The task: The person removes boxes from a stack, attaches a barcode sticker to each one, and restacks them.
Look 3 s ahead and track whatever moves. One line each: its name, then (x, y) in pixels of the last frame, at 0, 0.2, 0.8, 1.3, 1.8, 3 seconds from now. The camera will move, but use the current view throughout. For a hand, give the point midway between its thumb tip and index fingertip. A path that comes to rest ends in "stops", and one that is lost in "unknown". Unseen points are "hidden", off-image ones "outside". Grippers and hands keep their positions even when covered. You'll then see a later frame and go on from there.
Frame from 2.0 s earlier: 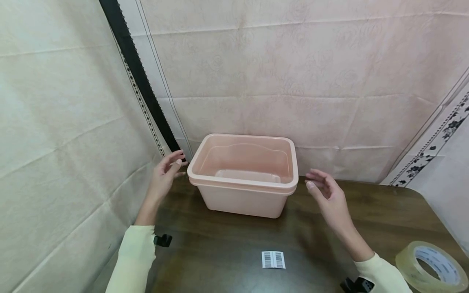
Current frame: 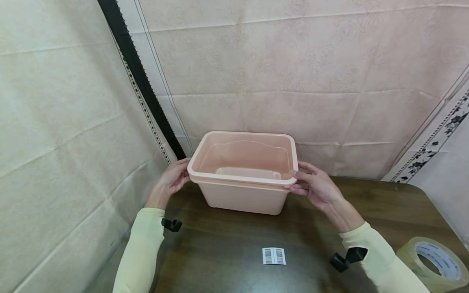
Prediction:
pink plastic bin: (244, 162) (244, 162) (244, 161) (244, 161) (244, 160) (246, 149)
right hand: (291, 167) (292, 166) (291, 165) (290, 167) (291, 165) (299, 147)

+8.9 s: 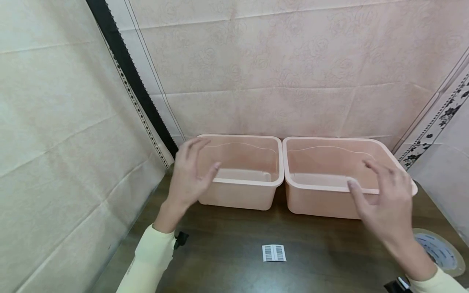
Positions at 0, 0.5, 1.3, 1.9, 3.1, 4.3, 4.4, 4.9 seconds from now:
white sticker backing sheet: (274, 253) (274, 253) (274, 252) (273, 255) (277, 232) (284, 215) stops
small barcode sticker: (268, 253) (268, 253) (268, 252) (268, 255) (273, 232) (279, 211) stops
left hand: (213, 152) (254, 193) (266, 245) (264, 257) (271, 233) (274, 209) (274, 210) (277, 212)
right hand: (355, 171) (295, 208) (277, 248) (276, 257) (280, 232) (283, 214) stops

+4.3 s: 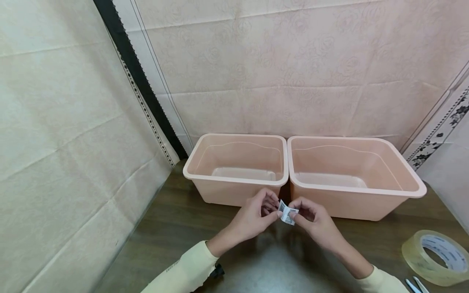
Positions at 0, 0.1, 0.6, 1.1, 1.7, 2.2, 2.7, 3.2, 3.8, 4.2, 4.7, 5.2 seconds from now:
white sticker backing sheet: (288, 214) (287, 213) (290, 213) (289, 213) (289, 214) (290, 215) (290, 216) (292, 213) (292, 215) (291, 216) (284, 245) (281, 248)
small barcode sticker: (283, 210) (283, 209) (284, 211) (283, 209) (284, 209) (285, 210) (283, 210) (283, 210) (280, 211) (277, 210) (275, 207) (274, 206)
left hand: (278, 208) (278, 209) (281, 211) (282, 212) (282, 213) (283, 214) (282, 216) (279, 213) (275, 213) (270, 210) (268, 208) (267, 208)
right hand: (287, 213) (287, 213) (286, 212) (286, 212) (285, 213) (284, 214) (286, 214) (291, 211) (291, 213) (292, 214) (283, 240) (278, 245)

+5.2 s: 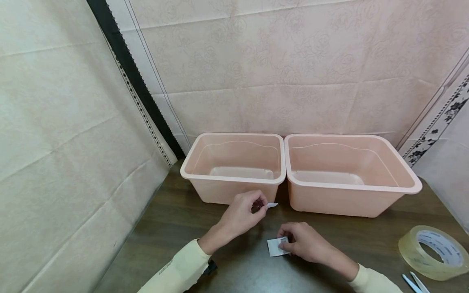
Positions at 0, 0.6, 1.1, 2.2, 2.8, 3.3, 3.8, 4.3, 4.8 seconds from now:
small barcode sticker: (272, 205) (271, 203) (272, 205) (258, 201) (240, 193) (231, 190) stops
left hand: (265, 206) (265, 206) (267, 208) (252, 199) (236, 194) (227, 191) stops
right hand: (277, 243) (276, 211) (273, 207) (262, 201) (243, 197) (234, 196) (232, 194) stops

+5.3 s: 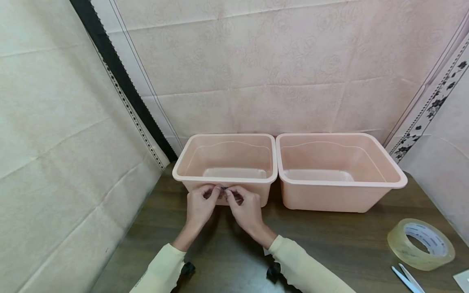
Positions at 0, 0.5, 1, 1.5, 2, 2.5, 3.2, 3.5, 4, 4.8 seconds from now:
white sticker backing sheet: (267, 252) (267, 252) (267, 252) (267, 252) (267, 252) (267, 252) (279, 248) (279, 248) (278, 247) (279, 241)
left hand: (218, 188) (216, 189) (217, 189) (217, 188) (237, 202) (259, 229) (270, 248) (270, 251) (270, 246) (269, 245)
right hand: (225, 192) (229, 193) (228, 193) (232, 191) (252, 201) (267, 231) (277, 246) (277, 247) (276, 251) (275, 244)

